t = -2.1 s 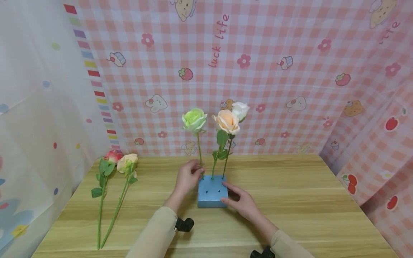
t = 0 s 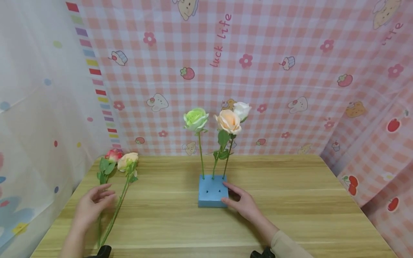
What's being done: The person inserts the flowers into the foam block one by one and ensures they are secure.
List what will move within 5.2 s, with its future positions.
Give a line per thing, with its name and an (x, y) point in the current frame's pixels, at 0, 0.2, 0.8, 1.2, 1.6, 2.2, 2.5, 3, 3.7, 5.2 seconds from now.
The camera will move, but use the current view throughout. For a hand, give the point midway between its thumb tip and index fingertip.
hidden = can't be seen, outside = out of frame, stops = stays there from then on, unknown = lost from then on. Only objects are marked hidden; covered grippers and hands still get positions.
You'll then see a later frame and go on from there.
red-pink rose with leaves: (106, 181) (106, 181) (106, 181) (106, 181) (106, 181) (106, 181) (106, 181) (108, 179) (102, 173) (114, 146)
left hand: (117, 187) (109, 190) (102, 199) (105, 203) (107, 205) (106, 208) (105, 208) (104, 208) (102, 205) (123, 190)

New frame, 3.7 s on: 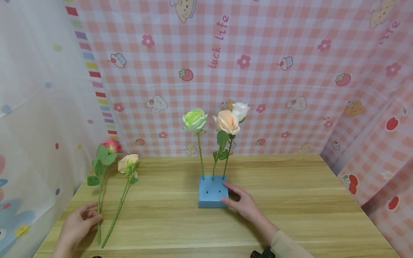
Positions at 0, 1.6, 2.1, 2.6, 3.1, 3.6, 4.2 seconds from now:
red-pink rose with leaves: (103, 175) (114, 148) (141, 145) (163, 141) (181, 137) (204, 140) (220, 135)
left hand: (103, 207) (123, 192) (148, 187) (168, 183) (184, 178) (202, 179) (215, 173)

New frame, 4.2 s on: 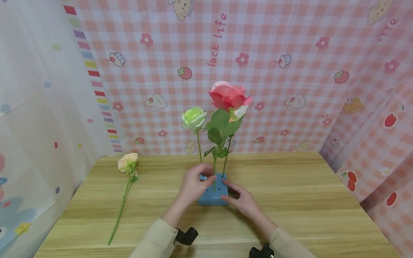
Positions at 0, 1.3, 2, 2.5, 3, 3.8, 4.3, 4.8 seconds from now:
red-pink rose with leaves: (219, 133) (229, 143) (229, 147) stops
left hand: (215, 171) (220, 174) (220, 178) (220, 179) (218, 178) (193, 182) (162, 183) (138, 184)

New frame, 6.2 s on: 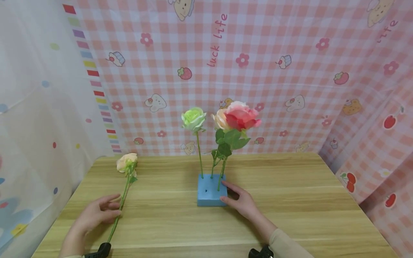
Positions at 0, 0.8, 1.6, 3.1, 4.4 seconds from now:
pale yellow-peach rose: (127, 186) (129, 185) (143, 174) (173, 134) (198, 141)
left hand: (123, 201) (124, 203) (143, 193) (183, 170) (205, 172)

